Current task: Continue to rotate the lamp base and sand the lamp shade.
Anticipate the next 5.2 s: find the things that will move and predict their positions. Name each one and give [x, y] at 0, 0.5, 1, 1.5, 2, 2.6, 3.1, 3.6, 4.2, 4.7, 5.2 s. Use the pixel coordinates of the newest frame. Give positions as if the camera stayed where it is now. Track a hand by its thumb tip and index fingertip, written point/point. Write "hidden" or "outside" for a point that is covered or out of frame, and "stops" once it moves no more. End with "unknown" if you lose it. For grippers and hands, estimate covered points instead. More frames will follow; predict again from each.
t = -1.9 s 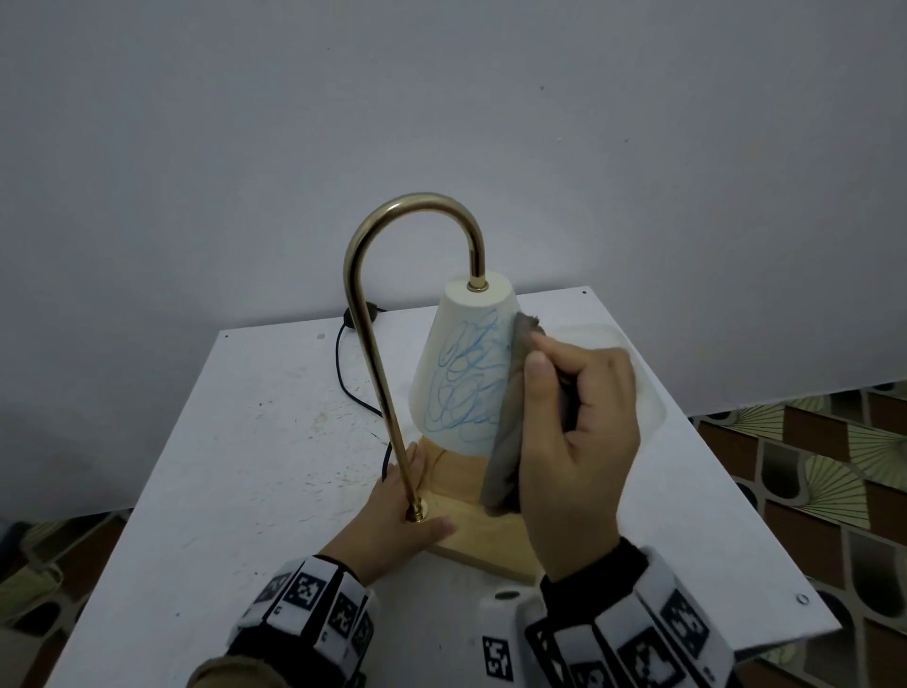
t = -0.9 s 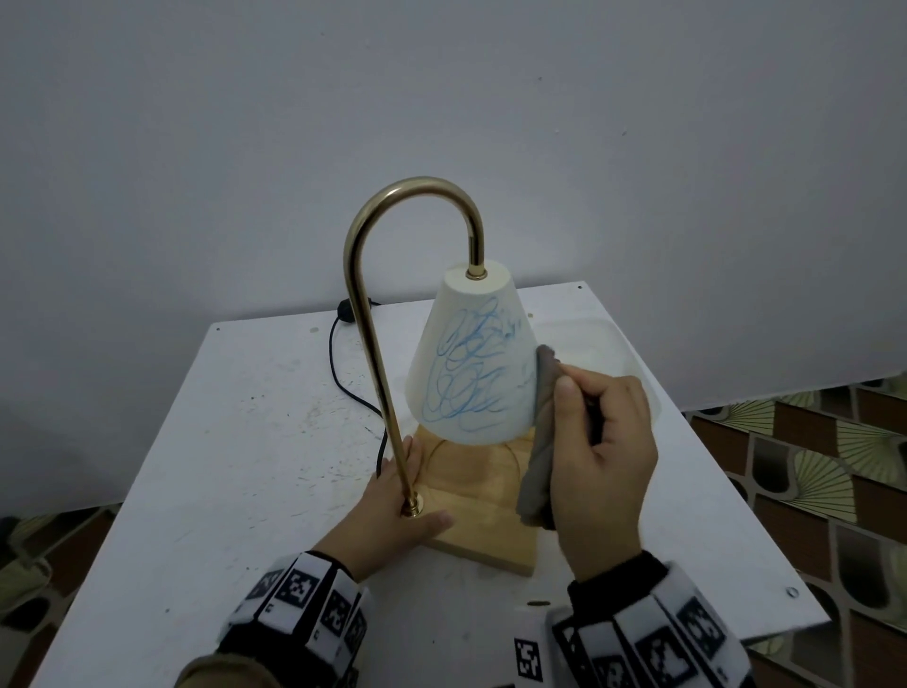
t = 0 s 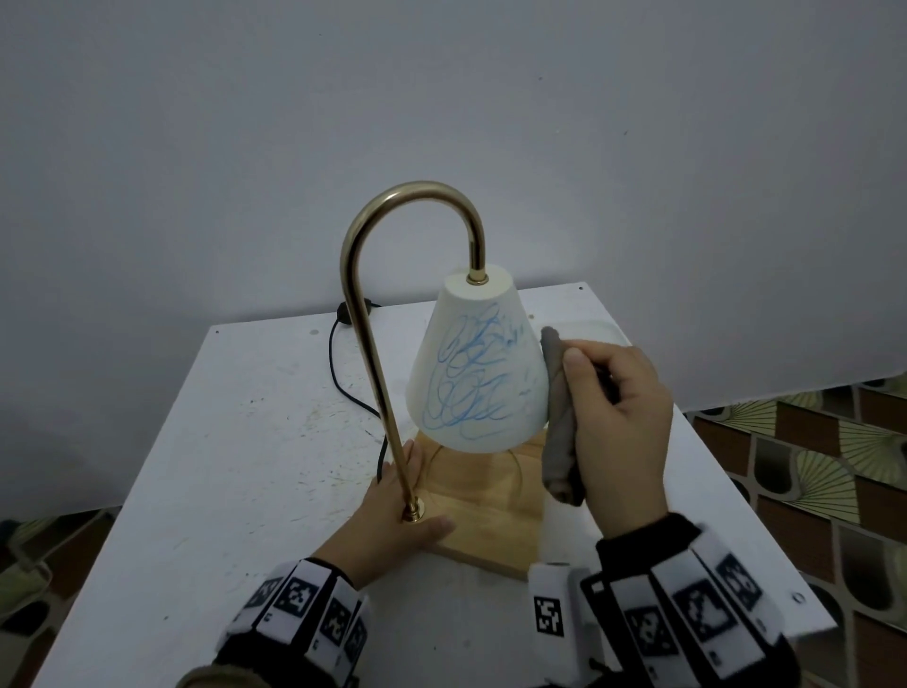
folded gray-brown sandpaper: [560, 416] [521, 467] [523, 406] [549, 425] [523, 460] [507, 461] [529, 410] [554, 424] [538, 425] [523, 424] [548, 376]
right hand: [570, 353]/[561, 353] [549, 413]/[532, 393] [552, 345]/[541, 338] [577, 363]/[569, 368] [550, 403]/[535, 400] [529, 404]/[518, 397] [561, 350]/[553, 348] [579, 365]/[565, 363] [560, 367]/[553, 340] [547, 361]/[542, 331] [558, 301]/[542, 300]

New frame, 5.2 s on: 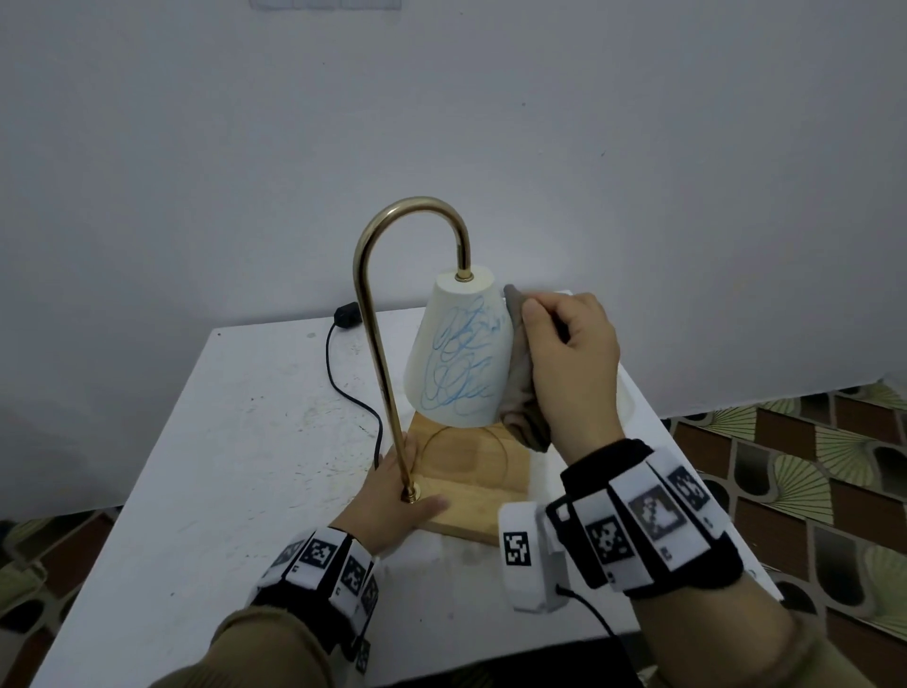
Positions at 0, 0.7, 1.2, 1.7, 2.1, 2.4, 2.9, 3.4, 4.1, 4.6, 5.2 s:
folded gray-brown sandpaper: [522, 369] [495, 365] [506, 368] [524, 398] [508, 372] [536, 394] [515, 355] [518, 374] [500, 368] [513, 366] [522, 390]
right hand: [530, 303]/[516, 302] [522, 305]/[509, 291] [531, 314]/[519, 301] [542, 347]/[527, 337] [528, 315]/[515, 299] [547, 342]/[531, 335] [528, 298]/[512, 294] [537, 317]/[523, 312] [525, 315]/[513, 296] [538, 311]/[524, 299] [542, 337]/[530, 326]

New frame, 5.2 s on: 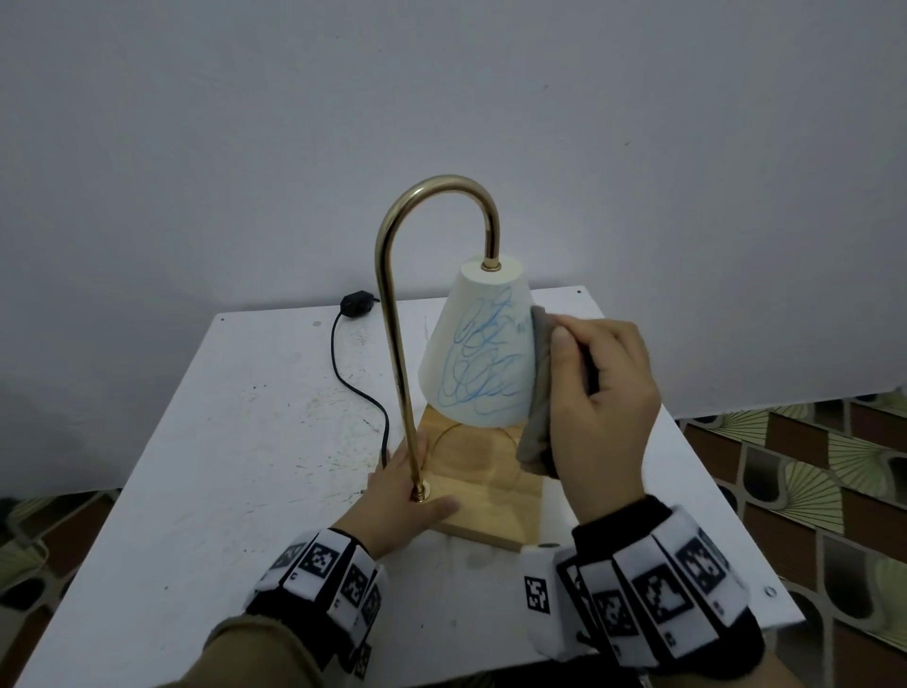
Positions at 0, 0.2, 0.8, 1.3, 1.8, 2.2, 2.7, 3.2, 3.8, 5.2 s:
folded gray-brown sandpaper: [540, 392] [512, 368] [509, 384] [519, 385] [522, 385] [545, 396] [540, 394] [552, 408] [553, 402] [594, 391]
left hand: [462, 494]/[424, 421] [461, 496]/[423, 422] [465, 494]/[423, 421] [464, 493]/[424, 416] [463, 492]/[422, 418] [462, 493]/[421, 418] [465, 492]/[422, 416] [473, 490]/[420, 416] [472, 485]/[414, 415] [451, 506]/[453, 453]
right hand: [564, 336]/[551, 324] [542, 313]/[531, 294] [536, 328]/[526, 306] [545, 329]/[535, 310] [546, 327]/[535, 313] [563, 334]/[549, 321] [563, 331]/[551, 317] [567, 348]/[553, 333] [566, 340]/[550, 331] [506, 531]/[522, 473]

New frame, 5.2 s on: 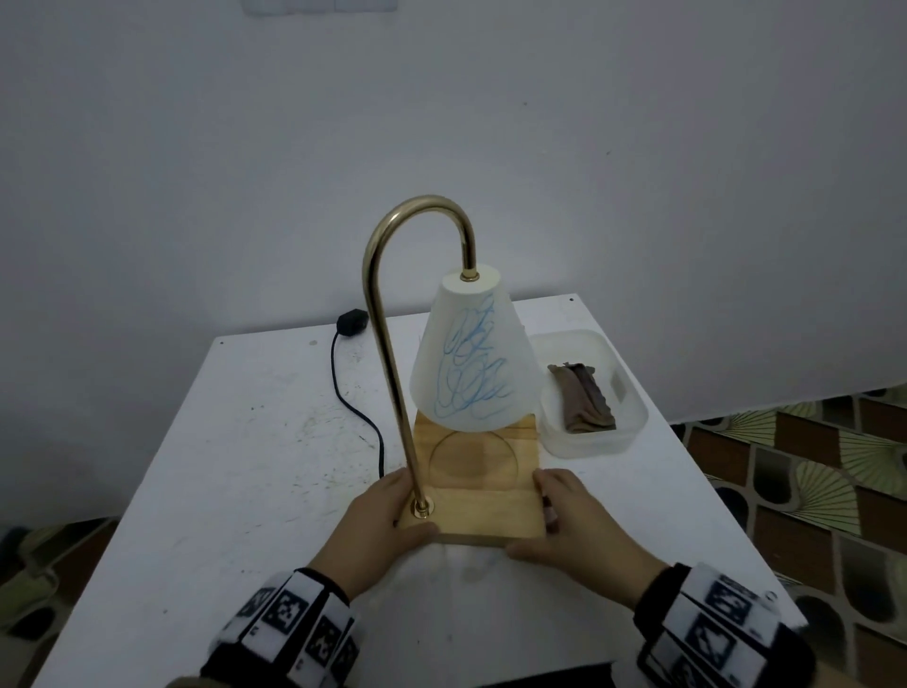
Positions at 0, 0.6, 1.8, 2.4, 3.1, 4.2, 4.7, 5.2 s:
folded gray-brown sandpaper: [582, 397] [582, 397] [592, 372] [525, 388] [527, 401] [512, 382] [493, 392] [491, 385]
left hand: [444, 519]/[445, 466] [463, 524]/[447, 502] [435, 535]/[417, 442] [461, 543]/[417, 451] [462, 547]/[421, 450] stops
right hand: [500, 542]/[516, 483] [507, 508]/[514, 450] [581, 357]/[590, 320] [536, 349]/[548, 318] [555, 352]/[534, 340] [522, 365]/[526, 318] [501, 396]/[519, 329] [507, 378]/[513, 318]

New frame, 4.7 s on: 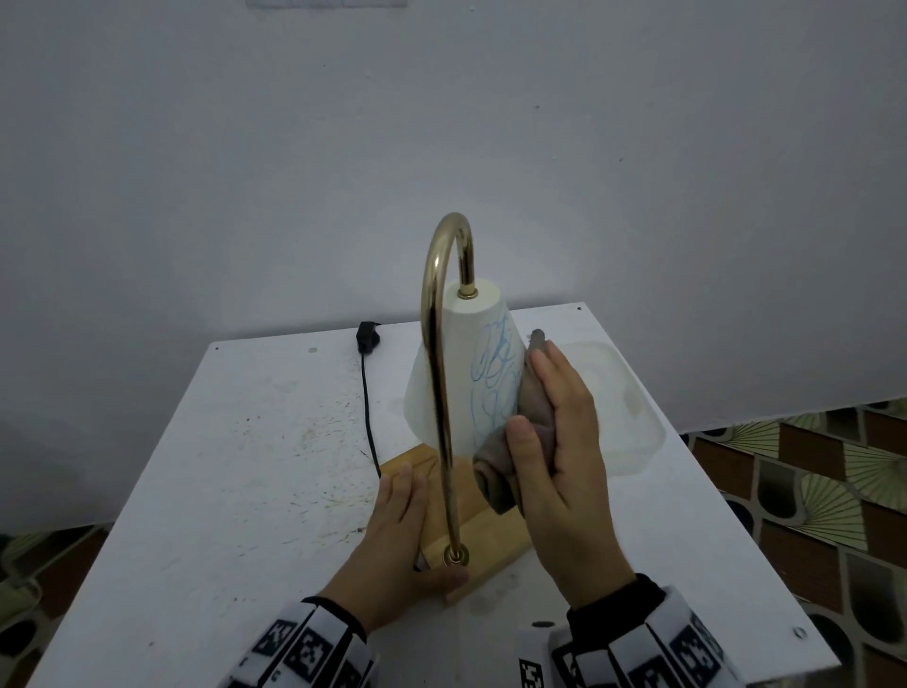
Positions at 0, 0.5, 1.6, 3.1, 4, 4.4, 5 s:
folded gray-brown sandpaper: [514, 420] [513, 413] [509, 423] [528, 442] [522, 455] [499, 473] [497, 456]
left hand: [476, 583]/[430, 467] [476, 579]/[429, 464] [475, 577]/[430, 471] [480, 579]/[428, 463] [488, 573]/[427, 464] [480, 574]/[433, 465] [500, 563]/[430, 465]
right hand: [520, 422]/[540, 349] [528, 404]/[534, 337] [534, 407]/[532, 344] [563, 412]/[550, 363] [556, 428]/[546, 377] [531, 452]/[529, 392] [536, 435]/[528, 377]

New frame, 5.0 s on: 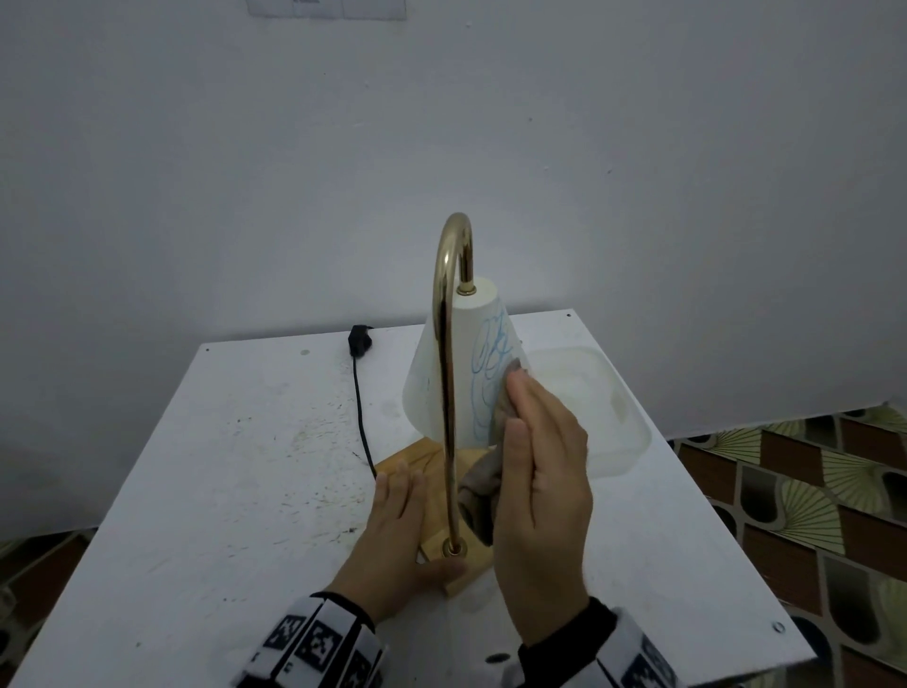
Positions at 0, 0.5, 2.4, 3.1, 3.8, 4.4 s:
folded gray-brown sandpaper: [492, 451] [495, 446] hidden [504, 443] [521, 445] [509, 427]
left hand: [492, 559]/[423, 465] [481, 559]/[420, 464] [419, 491]/[408, 450] [422, 482]/[412, 468] [459, 547]/[411, 455] [463, 542]/[414, 459]

